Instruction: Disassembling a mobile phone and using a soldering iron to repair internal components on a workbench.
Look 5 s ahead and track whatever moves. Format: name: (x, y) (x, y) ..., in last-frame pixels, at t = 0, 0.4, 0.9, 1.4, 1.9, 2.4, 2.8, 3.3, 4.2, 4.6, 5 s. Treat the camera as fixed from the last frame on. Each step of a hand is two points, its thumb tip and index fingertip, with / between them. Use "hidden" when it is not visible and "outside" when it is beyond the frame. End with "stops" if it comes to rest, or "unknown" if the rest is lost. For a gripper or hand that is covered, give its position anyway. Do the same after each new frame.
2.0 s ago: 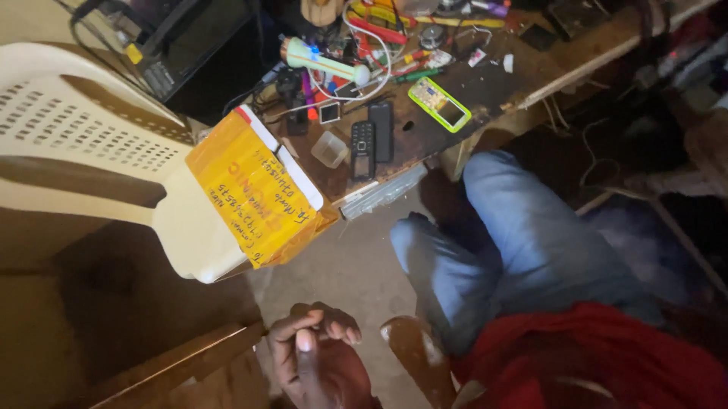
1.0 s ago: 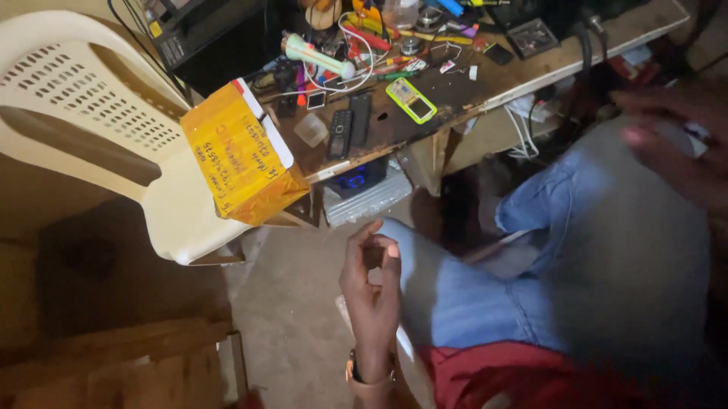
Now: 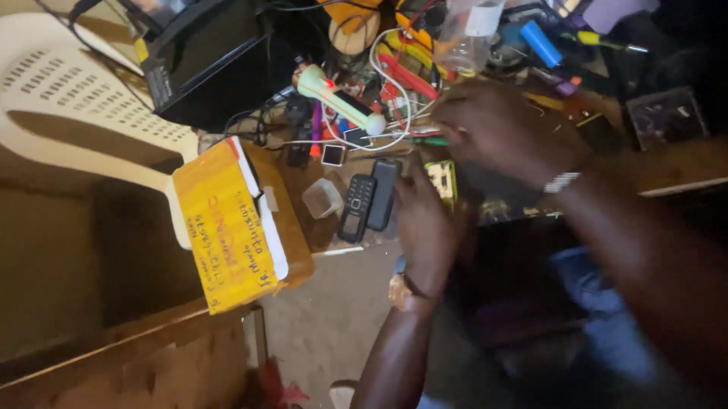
lime green phone housing: (441, 184) (422, 239) (420, 214) (422, 215) (415, 219) (416, 221) (418, 223) (420, 223) (431, 229) (435, 234) (443, 234)
phone circuit board with screen: (440, 182) (422, 234) (421, 213) (422, 214) (416, 218) (416, 220) (419, 222) (421, 222) (433, 226) (436, 233) (443, 232)
left hand: (471, 203)/(412, 153) (444, 252)/(406, 206) (399, 212)/(419, 194) (388, 213)/(427, 198) (385, 214)/(422, 198) (390, 215)/(419, 195) (392, 215)/(423, 197) (393, 216)/(429, 202) (407, 221)/(438, 212) (413, 221)/(445, 219) (422, 223)/(449, 220)
right hand: (433, 134)/(438, 130) (395, 157)/(401, 159) (469, 172)/(474, 172) (482, 183)/(459, 165) (464, 217)/(445, 194) (465, 221)/(440, 198) (458, 218)/(444, 203) (466, 207)/(459, 197) (464, 199)/(451, 188) (488, 195)/(459, 200) (481, 189)/(456, 198)

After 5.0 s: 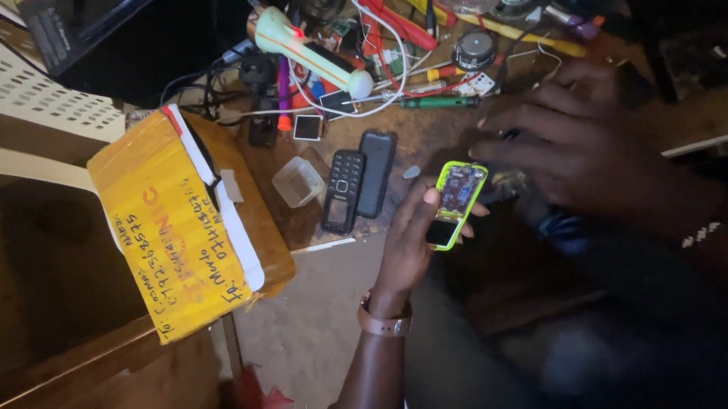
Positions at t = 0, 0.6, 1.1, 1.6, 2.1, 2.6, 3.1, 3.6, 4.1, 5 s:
lime green phone housing: (455, 206) (455, 207) (452, 203) (454, 210) (453, 210) (456, 209) (461, 212) (443, 208) (439, 207) (421, 189)
phone circuit board with screen: (455, 203) (455, 204) (454, 201) (454, 208) (453, 207) (457, 206) (469, 215) (453, 206) (456, 204) (461, 188)
left hand: (436, 193)/(462, 188) (435, 194)/(464, 187) (434, 192)/(461, 181) (438, 195)/(466, 187) (439, 195)/(460, 191) (441, 195)/(462, 189) (452, 203)/(471, 201) (416, 187)/(460, 165) (412, 184)/(465, 173) (447, 204)/(427, 169)
right hand: (510, 142)/(477, 157) (491, 152)/(463, 153) (496, 155)/(461, 143) (502, 159)/(468, 159) (533, 145)/(479, 152) (498, 154)/(466, 151) (528, 171)/(481, 173) (490, 199)/(461, 158) (489, 193)/(472, 165) (496, 167)/(464, 132)

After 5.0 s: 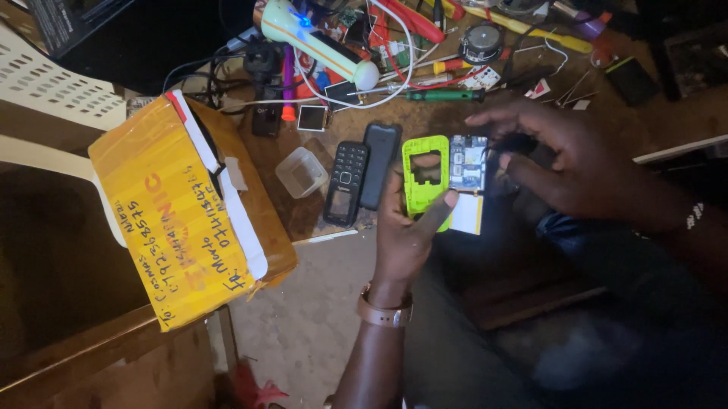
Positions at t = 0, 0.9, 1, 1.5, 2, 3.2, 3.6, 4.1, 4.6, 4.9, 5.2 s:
lime green phone housing: (427, 182) (421, 178) (421, 179) (420, 179) (420, 178) (414, 177) stops
phone circuit board with screen: (466, 182) (470, 171) (470, 171) (470, 172) (470, 172) (464, 168) stops
left hand: (453, 197)/(433, 162) (437, 191)/(421, 155) (437, 191)/(421, 155) (436, 190)/(420, 155) (440, 192)/(421, 154) (446, 196)/(416, 156) stops
right hand: (502, 161)/(472, 125) (485, 164)/(471, 124) (486, 163)/(472, 125) (486, 162)/(472, 124) (487, 161)/(471, 123) (491, 154)/(472, 119) (492, 155)/(472, 121) (492, 153)/(473, 121) (491, 151)/(470, 119) (490, 152)/(473, 121) (488, 161)/(473, 126)

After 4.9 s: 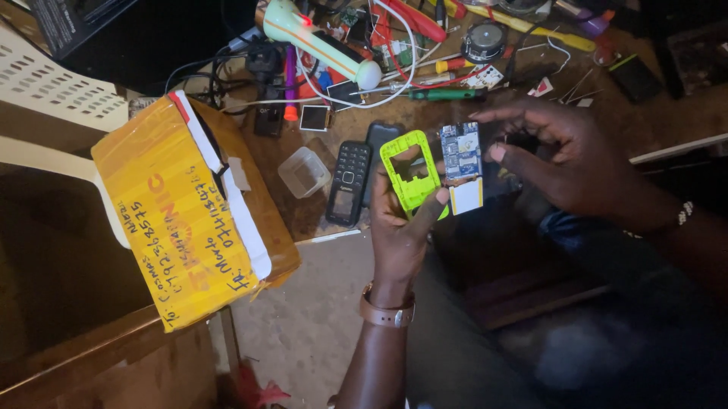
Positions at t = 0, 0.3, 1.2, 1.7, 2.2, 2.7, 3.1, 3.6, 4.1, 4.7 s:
lime green phone housing: (412, 175) (415, 176) (412, 174) (411, 174) (402, 169) (419, 154) (417, 146) (408, 139) stops
phone circuit board with screen: (462, 167) (465, 167) (469, 155) (470, 153) (468, 162) (472, 159) (468, 162) (458, 153) stops
left hand: (445, 194)/(414, 154) (448, 195)/(417, 156) (447, 191)/(417, 154) (447, 191)/(416, 152) (444, 190)/(407, 148) (434, 180)/(385, 131) (500, 198)/(456, 178) (493, 195)/(457, 171) (482, 191)/(466, 163) (467, 201)/(451, 164)
right hand: (493, 151)/(475, 120) (491, 160)/(475, 125) (492, 161)/(474, 116) (491, 160)/(473, 115) (486, 159)/(468, 119) (485, 153)/(490, 134) (489, 142)/(496, 122) (613, 67)/(615, 55) (571, 101)/(582, 101) (528, 112)/(519, 100)

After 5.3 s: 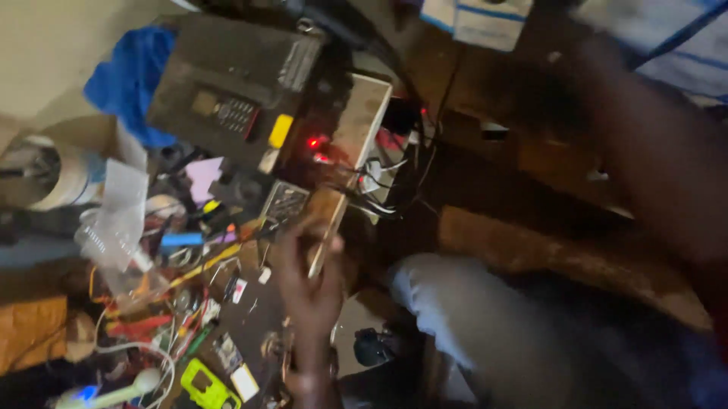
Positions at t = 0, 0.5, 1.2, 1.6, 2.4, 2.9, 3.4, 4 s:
soldering iron: hidden hidden (466, 170) (467, 167) (480, 169) stops
left hand: (334, 242)/(317, 219) (443, 111)/(446, 114) (459, 195)/(456, 173) (460, 186)/(459, 172) (474, 195)/(467, 177) (474, 196)/(468, 178) (471, 192)/(474, 179) (476, 200)/(470, 179)
right hand: (427, 128)/(411, 103) (449, 162)/(445, 140) (540, 147)/(555, 159) (505, 107)/(501, 106) (503, 121)/(503, 124) (502, 116)/(503, 122) (507, 119)/(503, 123) (507, 119)/(507, 123)

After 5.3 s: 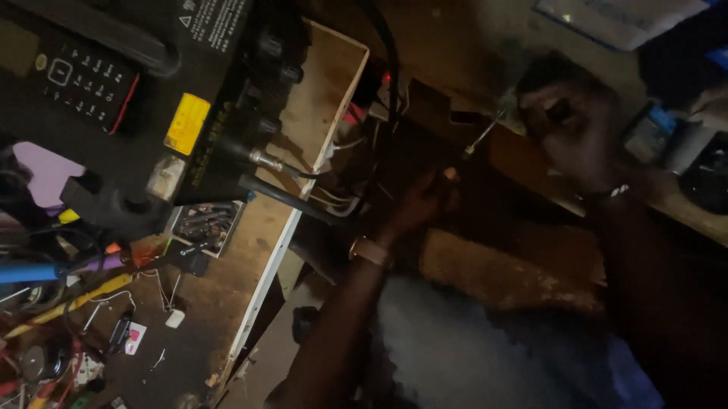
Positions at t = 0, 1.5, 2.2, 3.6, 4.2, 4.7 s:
left hand: (448, 176)/(451, 175) (449, 175)/(456, 184) (456, 175)/(454, 163) (460, 179)/(453, 158) (452, 188)/(445, 160) (456, 173)/(444, 156)
right hand: (525, 98)/(527, 110) (525, 107)/(523, 112) (530, 105)/(529, 112) (526, 112)/(524, 115) (528, 110)/(523, 108) (535, 96)/(532, 95)

